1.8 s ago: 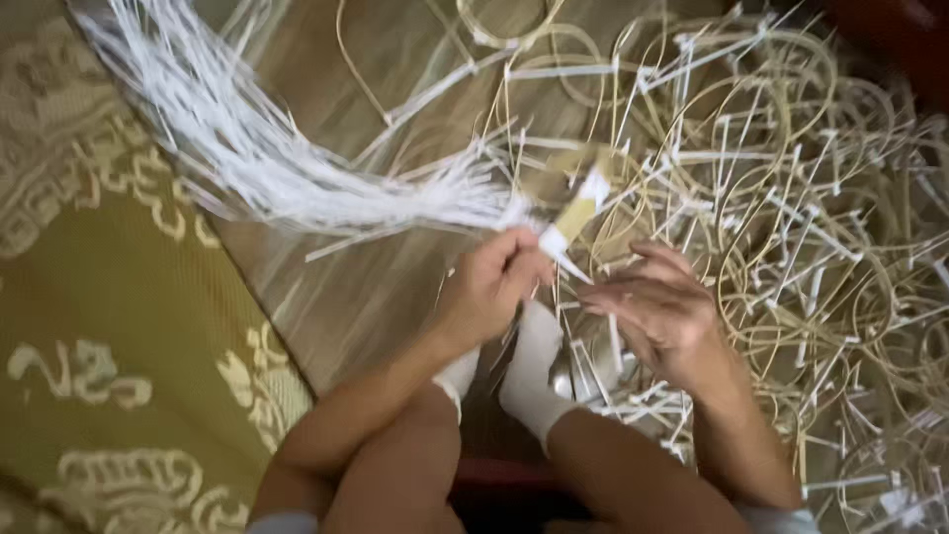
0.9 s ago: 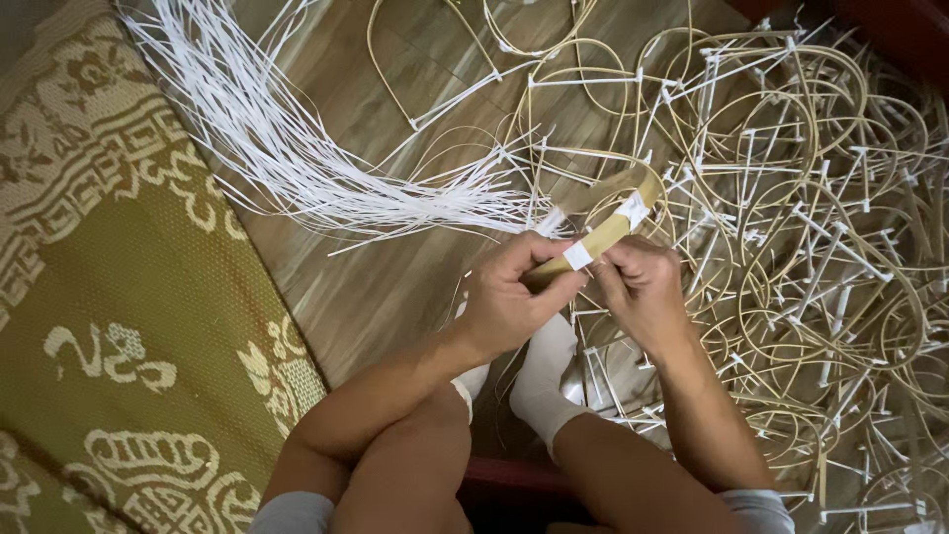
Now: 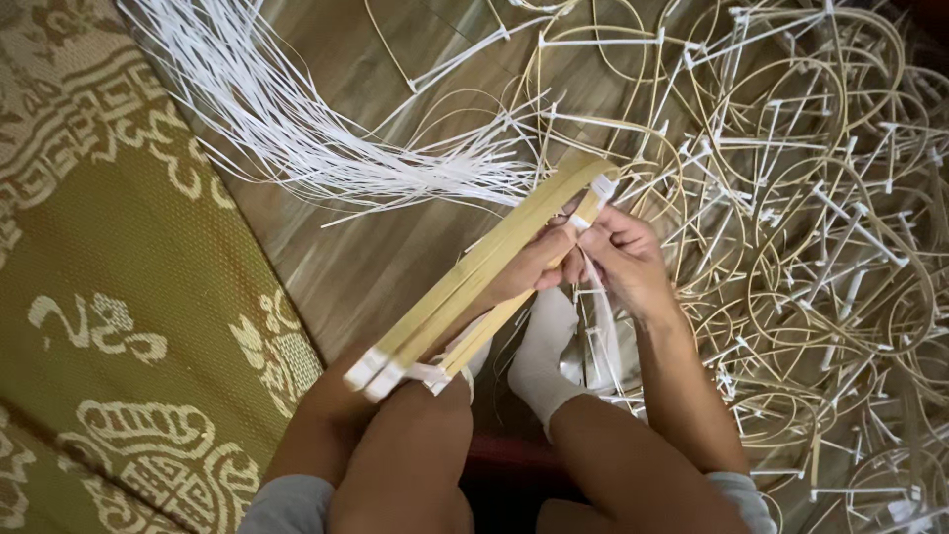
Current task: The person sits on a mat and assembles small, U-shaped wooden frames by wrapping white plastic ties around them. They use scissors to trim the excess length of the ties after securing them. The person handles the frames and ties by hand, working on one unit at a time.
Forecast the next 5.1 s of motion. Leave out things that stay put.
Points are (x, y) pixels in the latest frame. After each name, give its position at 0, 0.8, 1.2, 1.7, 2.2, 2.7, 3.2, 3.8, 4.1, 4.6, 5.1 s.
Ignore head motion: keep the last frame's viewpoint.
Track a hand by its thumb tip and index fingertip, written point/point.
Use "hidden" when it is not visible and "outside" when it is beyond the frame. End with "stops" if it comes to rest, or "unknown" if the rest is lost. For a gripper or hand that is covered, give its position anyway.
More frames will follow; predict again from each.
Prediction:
U-shaped wooden frame with white bindings: (489, 282) (482, 290) (480, 286) (478, 282) (670, 378) (605, 334) (567, 296) (527, 351) (529, 266) (499, 334) (485, 308)
white plastic tie: (596, 289) (574, 296) (575, 243) (584, 237) (604, 270) (584, 236) (571, 204) (523, 258) (542, 198) (537, 274) (556, 261)
left hand: (572, 227)/(594, 213) (587, 266)/(595, 256) (554, 258)/(562, 243) (568, 260)/(581, 241) (597, 293)/(595, 278) (605, 246)/(594, 216) (583, 208)/(582, 192) (535, 251)/(530, 247) (566, 203)/(554, 188) (557, 278)/(556, 265) (547, 300)/(544, 276)
right hand: (590, 238)/(574, 216) (597, 247)/(589, 229) (594, 245)/(585, 228) (597, 242)/(588, 224) (615, 268)/(606, 259) (622, 211)/(616, 215) (603, 185)/(593, 192) (548, 250)/(541, 244) (572, 182)/(557, 179) (578, 256)/(564, 239) (585, 265)/(580, 251)

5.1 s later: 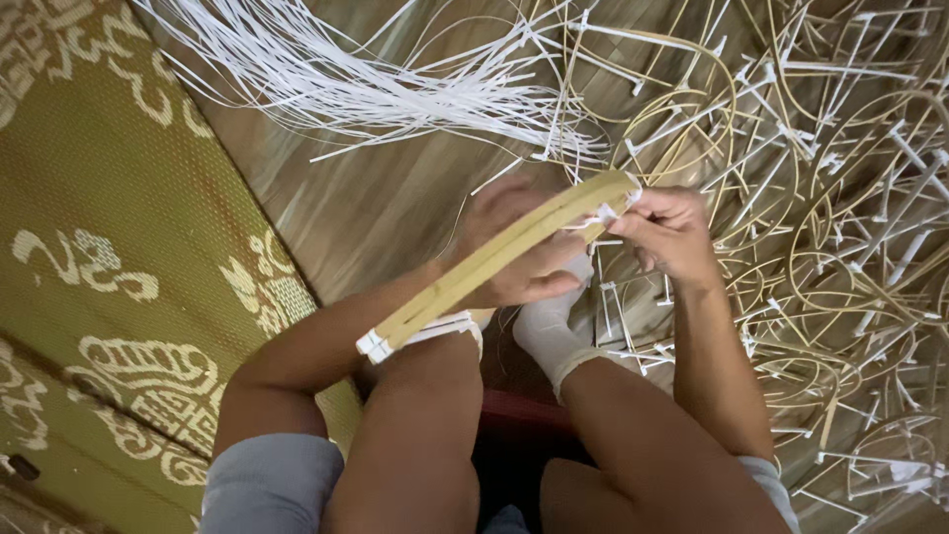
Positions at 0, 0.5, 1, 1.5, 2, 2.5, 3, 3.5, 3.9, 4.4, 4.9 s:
U-shaped wooden frame with white bindings: (501, 264) (502, 267) (490, 259) (503, 295) (507, 294) (517, 296) (512, 284) (513, 257) (563, 274) (481, 238) (682, 393)
white plastic tie: (590, 221) (600, 222) (607, 214) (596, 237) (602, 214) (599, 227) (591, 206) (591, 170) (594, 199) (602, 261) (621, 401)
left hand: (576, 265)/(575, 240) (586, 241)/(596, 211) (595, 235)/(603, 221) (610, 242)/(597, 219) (605, 229)/(591, 214) (555, 166)/(543, 125) (595, 184)/(593, 179) outside/(592, 16) (602, 216)/(619, 189) (360, 166)/(386, 204) (613, 440)/(643, 408)
right hand: (617, 220)/(613, 203) (617, 227)/(613, 207) (615, 222)/(611, 206) (610, 243)/(602, 226) (610, 236)/(604, 214) (609, 234)/(600, 222) (579, 219)/(583, 189) (583, 191)/(572, 173) (591, 162)/(594, 143) (662, 398)/(655, 386) (606, 464)/(634, 461)

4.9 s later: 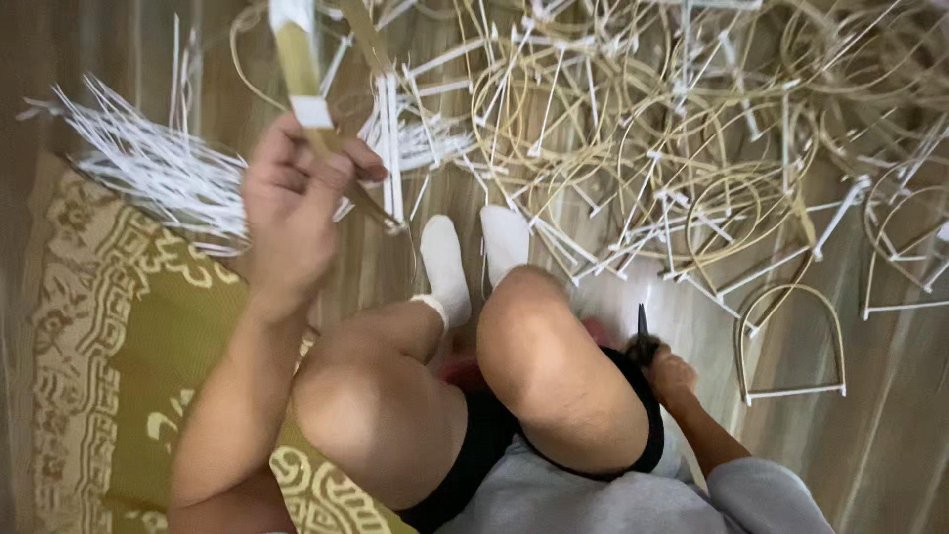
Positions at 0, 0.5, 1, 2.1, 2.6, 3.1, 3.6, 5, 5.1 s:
U-shaped wooden frame with white bindings: (341, 96) (377, 112) (401, 117) (408, 97) (351, 101) (365, 97) (362, 107) (448, 109) (454, 113)
black scissors: (642, 338) (660, 275) (435, 133) (468, 1) (430, 150) (388, 130) (401, 131) (490, 31) (500, 40)
white plastic tie: (310, 111) (338, 143) (363, 139) (402, 148) (366, 99) (347, 190) (379, 108) hidden hidden
left hand: (349, 150)/(341, 120) (355, 156)/(347, 111) (371, 153)/(381, 137) (416, 157)/(425, 146) (341, 123)/(345, 111) (372, 131)/(373, 120) (360, 132)/(363, 128) (444, 171)/(459, 164) (464, 185)/(468, 193)
right hand: (623, 344)/(653, 333) (627, 284)/(656, 288) (446, 180)/(449, 130) (439, 77)/(459, 71) (429, 153)/(448, 143) (428, 155)/(420, 113) (421, 160)/(427, 123) (454, 78)/(477, 80) (473, 84)/(491, 92)

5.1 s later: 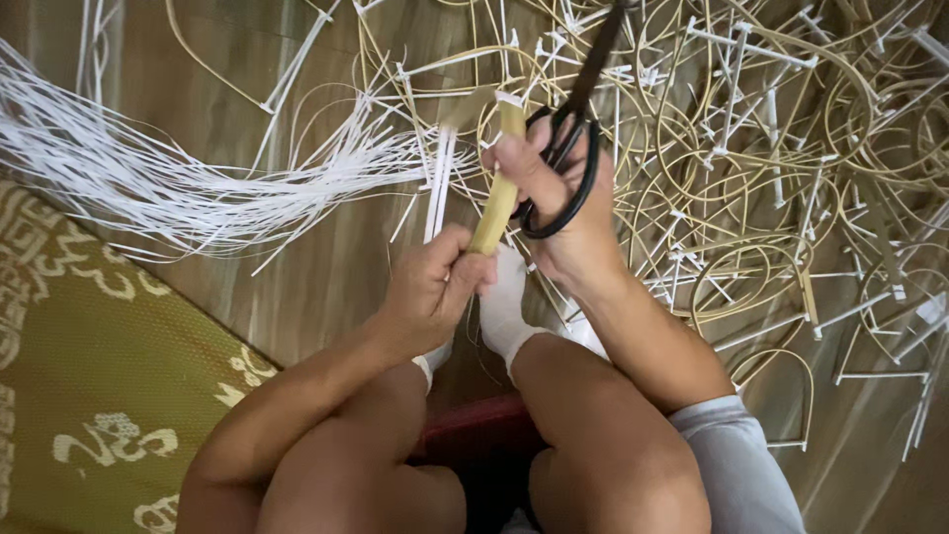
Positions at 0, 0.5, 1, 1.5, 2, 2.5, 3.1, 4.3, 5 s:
U-shaped wooden frame with white bindings: (482, 178) (359, 180) (353, 194) (476, 240) (484, 246) (473, 248) (488, 236) (439, 391) (539, 386)
black scissors: (571, 126) (601, 322) (620, 349) stops
bundle of white plastic ties: (178, 193) (178, 193) (178, 193) (178, 193) (144, 175) (132, 252) (138, 479) stops
long white plastic tie: hidden hidden hidden hidden hidden (292, 208) (315, 222) (443, 256) (485, 267)
left hand: (480, 259)/(482, 265) (318, 214)/(337, 235) (323, 222)/(339, 233) (404, 186)/(413, 168) (371, 178)/(313, 115) (279, 372)/(295, 350) (326, 231)/(327, 206) (318, 429)/(279, 399) (320, 441)/(320, 431)
right hand: (518, 160)/(537, 170) (486, 251)/(487, 266) (553, 264)/(563, 244) (511, 260)/(491, 230) (511, 263)/(503, 239) (495, 264)/(492, 245) (517, 253)/(510, 228) (396, 343)/(370, 327) (660, 294)/(602, 283)

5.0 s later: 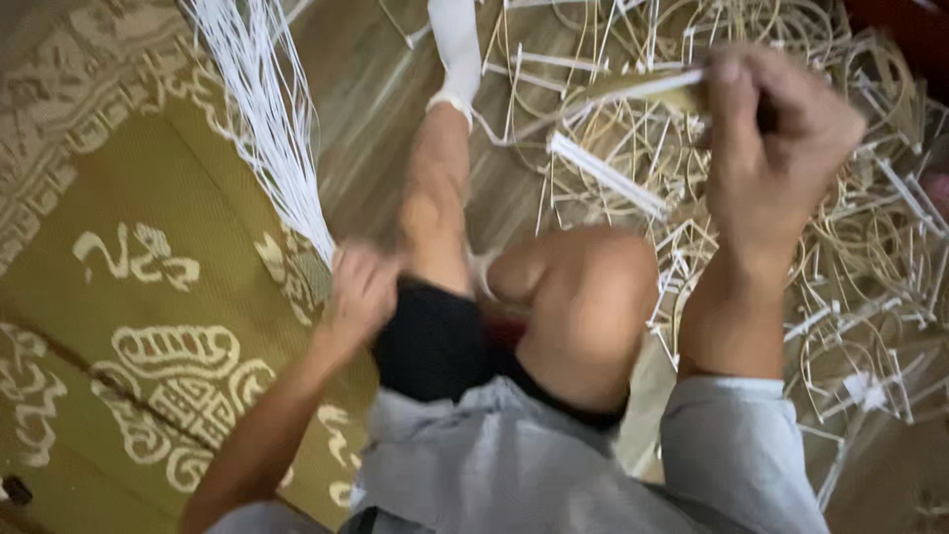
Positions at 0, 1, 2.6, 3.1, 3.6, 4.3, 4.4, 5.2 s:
U-shaped wooden frame with white bindings: (645, 133) (604, 225) (522, 304) (450, 271) (387, 252) (352, 235) (349, 253) (392, 289)
long white plastic tie: (623, 92) (591, 195) (616, 278) (628, 293) (623, 352) (479, 300) (473, 313) (496, 277)
left hand: (382, 274)/(385, 267) (554, 369)/(555, 348) (517, 365)/(517, 363) (419, 313)/(427, 315) (332, 327)/(344, 327) (306, 325)/(320, 332) (297, 346)/(315, 350) (316, 384)/(342, 378)
right hand: (732, 57)/(705, 60) (699, 167)/(674, 162) (582, 367)/(603, 276) (796, 293)/(812, 271) (817, 251)/(846, 222) (474, 320)/(470, 297) (472, 322)/(466, 305) (521, 295)/(541, 279)

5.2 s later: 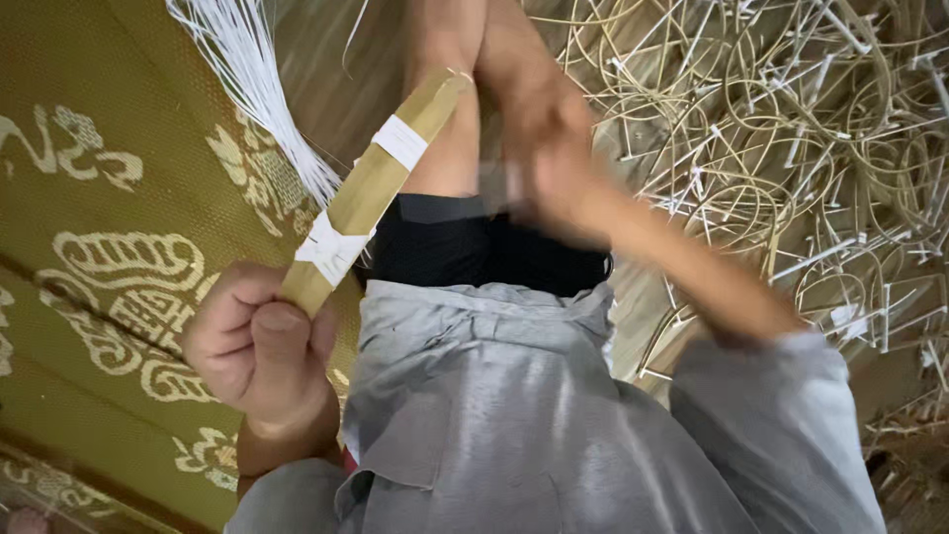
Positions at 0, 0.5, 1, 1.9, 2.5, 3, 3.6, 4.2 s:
U-shaped wooden frame with white bindings: (371, 193) (408, 234) (471, 250) (493, 236) (486, 224) stops
long white plastic tie: (497, 185) (508, 131) (552, 191) (535, 304) (513, 283) (509, 279) (507, 276) (506, 284)
left hand: (272, 314)/(310, 303) (309, 325)/(333, 315) (443, 290)/(442, 298) (463, 270)/(464, 288) (465, 268)/(463, 273) (471, 266)/(466, 276) stops
right hand: (522, 208)/(546, 191) (508, 153)/(509, 138) (650, 178)/(625, 194) (593, 306)/(595, 289) (535, 291)/(534, 291) (531, 295)/(524, 297) (527, 291)/(524, 297) (517, 296)/(518, 299)

